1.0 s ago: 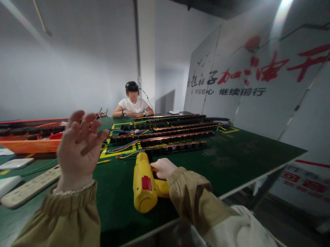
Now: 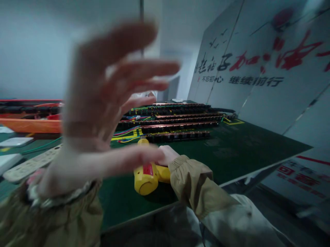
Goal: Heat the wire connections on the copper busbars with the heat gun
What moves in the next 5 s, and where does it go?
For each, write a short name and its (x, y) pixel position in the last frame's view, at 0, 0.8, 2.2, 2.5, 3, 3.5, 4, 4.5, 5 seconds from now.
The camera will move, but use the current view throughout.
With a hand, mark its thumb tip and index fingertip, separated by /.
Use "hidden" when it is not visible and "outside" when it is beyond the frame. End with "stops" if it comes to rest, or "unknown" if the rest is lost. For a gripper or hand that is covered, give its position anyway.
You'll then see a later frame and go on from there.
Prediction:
yellow heat gun: (146, 173) (147, 167) (130, 171) (146, 163) (149, 165) (121, 174) (120, 174) (144, 163) (147, 161)
yellow wire with red tip: (126, 141) (126, 141) (124, 134) (122, 136) (123, 136) (124, 135) (124, 135) stops
left hand: (150, 124)/(146, 85) (121, 143)/(121, 138) (113, 142)/(121, 138) (116, 141)/(118, 139) (117, 137)/(117, 141) stops
right hand: (153, 160)/(155, 156) (153, 159)/(156, 155) (139, 162)/(142, 157) (153, 157)/(156, 153) (154, 157)/(157, 153) (130, 163)/(132, 158) (131, 163)/(133, 157) (150, 157)/(153, 152) (153, 155)/(156, 151)

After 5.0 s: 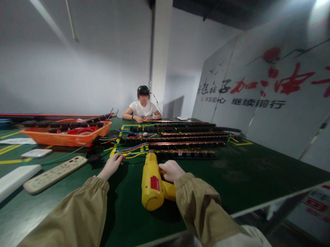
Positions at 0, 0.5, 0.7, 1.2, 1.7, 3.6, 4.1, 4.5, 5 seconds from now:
yellow heat gun: (153, 182) (132, 191) (125, 194) (129, 191) (148, 183) (131, 191) (152, 181) (158, 180) (142, 184)
right hand: (158, 175)/(162, 171) (140, 180)/(143, 175) (135, 183)/(138, 177) (139, 181)/(142, 175) (156, 176)/(159, 172) (140, 181)/(143, 175) (159, 175)/(162, 170) (164, 174)/(167, 170) (150, 177)/(153, 172)

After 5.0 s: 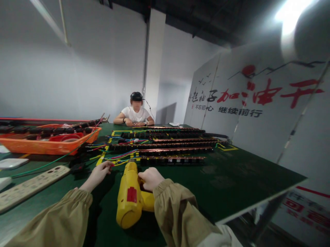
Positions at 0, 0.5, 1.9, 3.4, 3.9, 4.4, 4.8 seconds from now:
yellow heat gun: (130, 194) (115, 205) (128, 199) (115, 206) (116, 205) (138, 192) (148, 189)
yellow wire with red tip: (122, 163) (126, 162) (121, 164) (128, 163) (127, 162) (120, 165) (124, 170)
left hand: (112, 166)/(114, 165) (111, 167)/(115, 166) (112, 166)/(114, 165) (111, 167)/(114, 166) (111, 167)/(114, 166) (112, 167)/(115, 169) (125, 174)/(116, 180)
right hand: (139, 185)/(142, 180) (126, 193)/(129, 186) (137, 189)/(140, 182) (126, 192)/(129, 186) (128, 192)/(131, 185) (144, 184)/(148, 179) (154, 182)/(158, 178)

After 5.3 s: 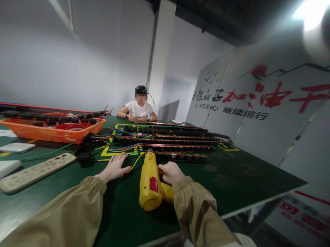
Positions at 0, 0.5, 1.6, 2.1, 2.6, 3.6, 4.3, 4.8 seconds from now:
yellow heat gun: (151, 182) (153, 182) (143, 189) (138, 188) (122, 193) (124, 191) (147, 184) (148, 184)
left hand: (131, 166)/(129, 155) (132, 158)/(131, 159) (128, 155)/(121, 158) (118, 153)/(119, 151) (117, 151)/(119, 153) (122, 151)/(123, 149) unknown
right hand: (158, 176)/(161, 172) (159, 176)/(162, 173) (150, 180)/(153, 174) (145, 178)/(148, 173) (132, 181)/(135, 175) (135, 181)/(138, 175) (153, 176)/(155, 172) (154, 177)/(157, 174)

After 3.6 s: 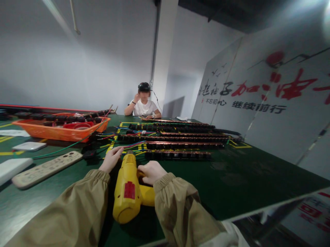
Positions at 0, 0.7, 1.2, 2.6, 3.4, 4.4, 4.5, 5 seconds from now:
yellow heat gun: (128, 189) (151, 182) (152, 182) (122, 188) (151, 181) (126, 186) (122, 187) (120, 187)
right hand: (138, 179)/(141, 173) (157, 175)/(160, 170) (158, 175)/(161, 172) (134, 178)/(138, 173) (159, 174)/(162, 171) (136, 177)/(140, 172) (134, 177)/(137, 172) (132, 178)/(136, 173)

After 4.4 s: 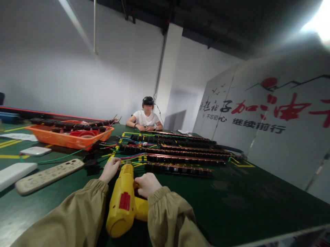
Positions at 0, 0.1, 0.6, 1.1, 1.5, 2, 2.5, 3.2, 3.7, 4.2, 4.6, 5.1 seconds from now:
yellow heat gun: (123, 200) (119, 201) (117, 200) (128, 200) (146, 194) (146, 195) (125, 200) (115, 201) (120, 202) (141, 197) (146, 194) (141, 196)
yellow-green wire: (133, 162) (132, 162) (133, 162) (128, 163) (130, 163) (131, 163) (126, 163) (132, 162) stops
right hand: (134, 191)/(138, 185) (132, 191)/(136, 185) (130, 191)/(134, 186) (139, 190)/(143, 185) (155, 187)/(158, 183) (155, 187)/(158, 183) (137, 191)/(141, 185) (129, 191)/(133, 186) (133, 191)/(137, 186) (151, 188)/(154, 185) (155, 187)/(159, 184) (150, 188)/(154, 183)

